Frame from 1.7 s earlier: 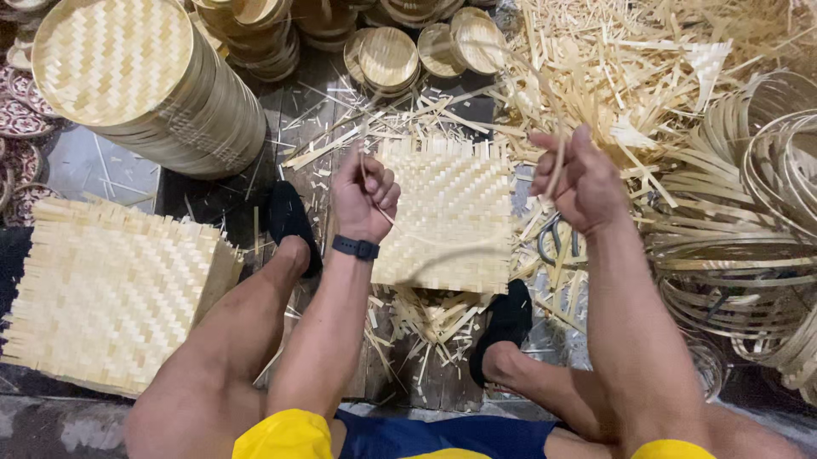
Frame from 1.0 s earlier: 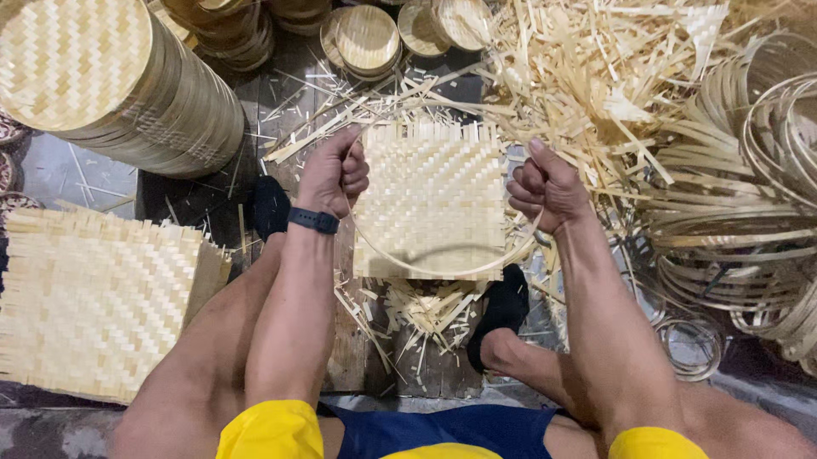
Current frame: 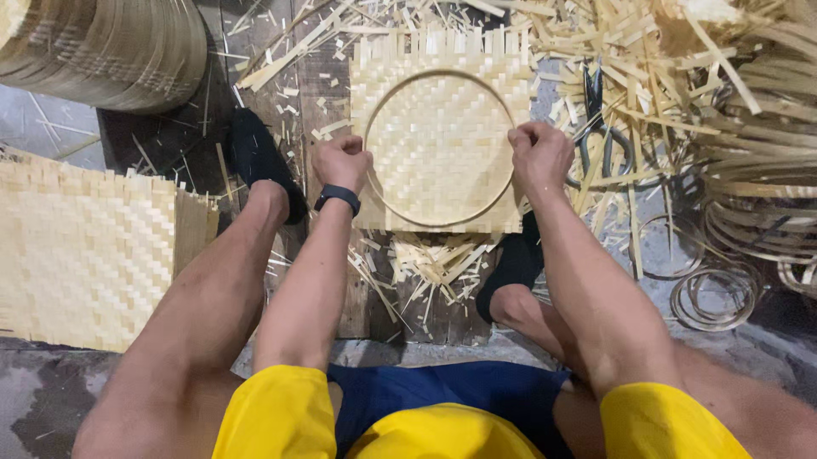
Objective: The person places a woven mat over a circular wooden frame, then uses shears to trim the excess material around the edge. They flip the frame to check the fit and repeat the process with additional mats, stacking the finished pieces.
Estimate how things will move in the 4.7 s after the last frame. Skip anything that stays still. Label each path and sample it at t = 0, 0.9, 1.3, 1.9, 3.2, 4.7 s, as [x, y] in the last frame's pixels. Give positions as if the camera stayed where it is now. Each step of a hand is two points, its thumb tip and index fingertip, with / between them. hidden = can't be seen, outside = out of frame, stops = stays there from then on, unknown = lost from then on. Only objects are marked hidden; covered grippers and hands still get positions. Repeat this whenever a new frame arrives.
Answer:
woven bamboo mat: [440, 134] [440, 134] [440, 134] [440, 127] [443, 143] [429, 152]
left hand: [366, 152]/[359, 142] [372, 160]/[365, 152] [369, 160]/[361, 154] [427, 76]/[426, 68] [441, 70]/[428, 86] [372, 99]/[367, 97]
right hand: [515, 132]/[520, 129] [513, 137]/[520, 134] [513, 138]/[521, 136] [432, 203]/[408, 162] [475, 69]/[477, 69] [388, 72]/[404, 79]

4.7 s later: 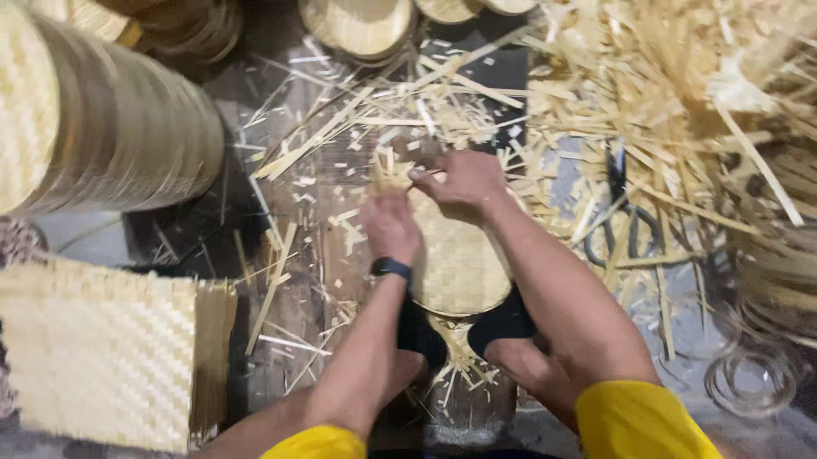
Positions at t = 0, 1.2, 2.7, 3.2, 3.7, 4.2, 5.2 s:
thin bamboo hoop: [457, 245] [479, 243] hidden hidden hidden hidden [499, 271]
woven bamboo mat: [457, 249] [483, 238] [502, 245] [493, 260] [489, 265] [507, 254] [496, 274]
round wooden mold: hidden hidden [501, 240] [492, 256] [492, 261] [505, 258] [499, 271]
metal shears: [620, 217] [620, 217] [620, 217] [632, 226] [626, 279] [583, 261] [584, 252]
left hand: [400, 189]/[394, 184] [406, 190]/[407, 200] [399, 214]/[422, 217] [527, 295]/[486, 214] [506, 311]/[515, 224] [524, 287]/[488, 214] [489, 318]/[521, 237]
right hand: [416, 176]/[432, 172] [448, 166]/[468, 158] [603, 231]/[578, 225] [616, 263]/[653, 246] [608, 302]/[613, 301] [579, 265]/[606, 261] [584, 259]/[613, 241]

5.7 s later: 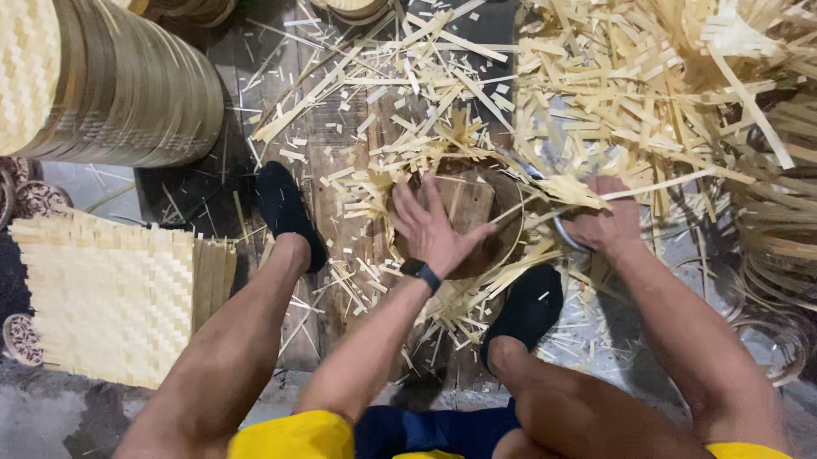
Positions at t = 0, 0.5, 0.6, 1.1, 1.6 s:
left hand: [489, 240]/[438, 171] [474, 251]/[450, 172] [473, 253]/[451, 172] [461, 265]/[460, 180] [484, 245]/[449, 177]
right hand: [552, 211]/[577, 192] [547, 196]/[559, 201] [545, 191]/[558, 202] [547, 187]/[552, 199] [545, 206]/[552, 195]

